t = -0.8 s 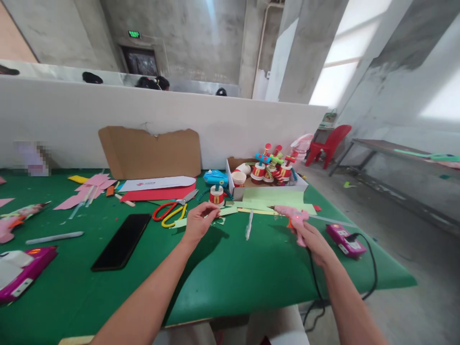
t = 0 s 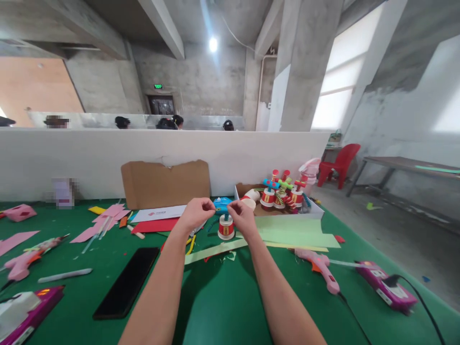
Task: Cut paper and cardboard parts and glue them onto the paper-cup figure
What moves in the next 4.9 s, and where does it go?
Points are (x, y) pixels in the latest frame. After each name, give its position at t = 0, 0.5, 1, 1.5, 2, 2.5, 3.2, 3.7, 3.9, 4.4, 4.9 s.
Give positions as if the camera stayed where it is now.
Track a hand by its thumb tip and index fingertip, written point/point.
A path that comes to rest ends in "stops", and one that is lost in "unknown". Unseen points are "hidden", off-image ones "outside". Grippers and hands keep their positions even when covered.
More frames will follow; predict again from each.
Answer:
right hand: (228, 205)/(228, 207) (223, 214)/(222, 211) (220, 208)/(224, 211) (222, 205)/(225, 208) (241, 202)/(241, 207) (243, 210)/(241, 213) (236, 224)/(237, 231) (242, 216)/(243, 225) (242, 209)/(246, 211) (231, 209)/(233, 198) (225, 209)/(225, 198)

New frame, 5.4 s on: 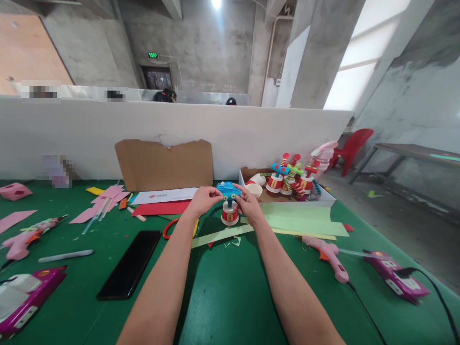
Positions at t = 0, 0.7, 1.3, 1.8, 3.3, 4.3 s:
left hand: (224, 197)/(223, 199) (222, 197)/(222, 200) (221, 197)/(222, 199) (222, 193)/(218, 189) (230, 202)/(226, 196) (218, 187)/(215, 190)
right hand: (232, 195)/(231, 184) (233, 195)/(231, 184) (233, 196)/(231, 185) (235, 196)/(233, 186) (236, 194)/(232, 187) (248, 184)/(243, 188)

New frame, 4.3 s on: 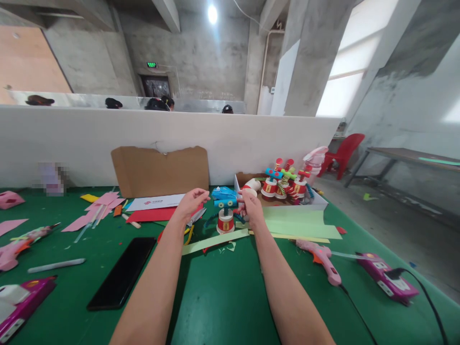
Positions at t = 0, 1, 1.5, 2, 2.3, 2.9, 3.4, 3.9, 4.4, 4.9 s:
left hand: (212, 192)/(209, 195) (208, 210)/(214, 207) (219, 214)/(220, 210) (225, 208)/(217, 212) (225, 208)/(215, 213) (224, 205)/(212, 212) (224, 206)/(212, 213) (218, 205)/(213, 205) (209, 194)/(203, 198) (206, 186)/(202, 194)
right hand: (241, 189)/(237, 193) (237, 195)/(241, 201) (231, 204)/(230, 197) (231, 203)/(229, 196) (231, 203)/(229, 196) (231, 203)/(227, 195) (227, 204)/(227, 196) (229, 202)/(230, 196) (251, 187)/(248, 192) (259, 192)/(249, 204)

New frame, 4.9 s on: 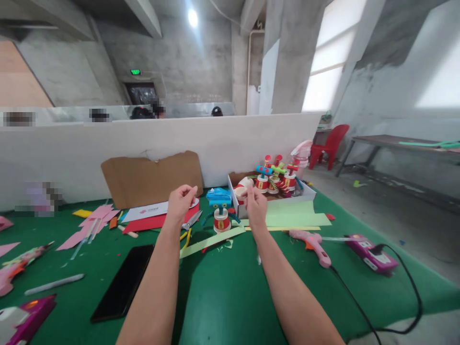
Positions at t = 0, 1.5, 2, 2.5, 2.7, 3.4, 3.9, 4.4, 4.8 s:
left hand: (198, 188)/(195, 197) (210, 211)/(206, 206) (217, 211)/(211, 210) (199, 208)/(201, 207) (193, 205)/(195, 204) (163, 156)/(160, 152) (197, 219)/(198, 221) (215, 219)/(214, 222) (225, 226)/(222, 231)
right hand: (249, 189)/(241, 201) (232, 225)/(232, 237) (232, 223)/(231, 235) (232, 223)/(232, 236) (232, 222)/(232, 235) (234, 222)/(233, 234) (244, 217)/(239, 227) (236, 219)/(233, 230) (221, 226)/(219, 226)

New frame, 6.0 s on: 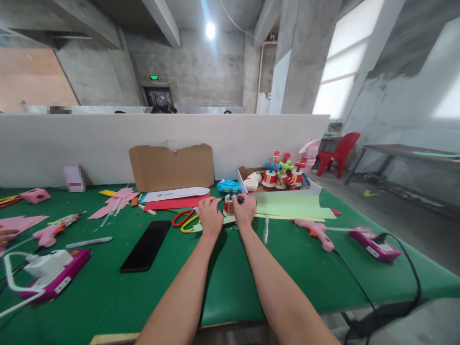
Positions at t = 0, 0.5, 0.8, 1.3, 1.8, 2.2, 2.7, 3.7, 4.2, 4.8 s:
left hand: (215, 209)/(222, 199) (215, 208)/(223, 201) (215, 208)/(222, 201) (215, 208)/(222, 202) (214, 208)/(221, 202) (214, 208)/(220, 202) (234, 218)/(244, 212) (239, 229)/(241, 233) (239, 231)/(242, 234) (225, 197)/(240, 207)
right hand: (234, 197)/(236, 197) (233, 198)/(234, 197) (233, 197)/(233, 197) (236, 197)/(235, 198) (243, 204)/(242, 206) (260, 217)/(261, 219) (242, 238)/(242, 238) (243, 210)/(241, 214) (266, 205)/(264, 201) (247, 207)/(242, 211)

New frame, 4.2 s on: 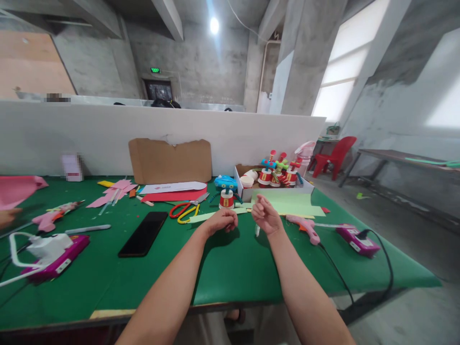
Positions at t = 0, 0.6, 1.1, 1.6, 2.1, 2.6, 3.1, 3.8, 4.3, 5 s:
long light green paper strip: (208, 216) (208, 216) (208, 216) (208, 216) (208, 216) (208, 216) (208, 216) (222, 214) stops
left hand: (233, 224)/(236, 226) (221, 191)/(235, 201) (224, 193)/(232, 206) (235, 203)/(238, 214) (231, 199)/(234, 207) (219, 189)/(232, 196) (191, 189)/(209, 187) (190, 188)/(205, 187) (198, 187)/(210, 190) (214, 196)/(213, 199)
right hand: (259, 199)/(258, 196) (242, 201)/(237, 205) (243, 200)/(240, 202) (232, 210)/(232, 212) (235, 206)/(237, 209) (224, 213)/(222, 215) (203, 230)/(201, 211) (234, 214)/(237, 218) (227, 220)/(226, 221) (226, 218)/(228, 220)

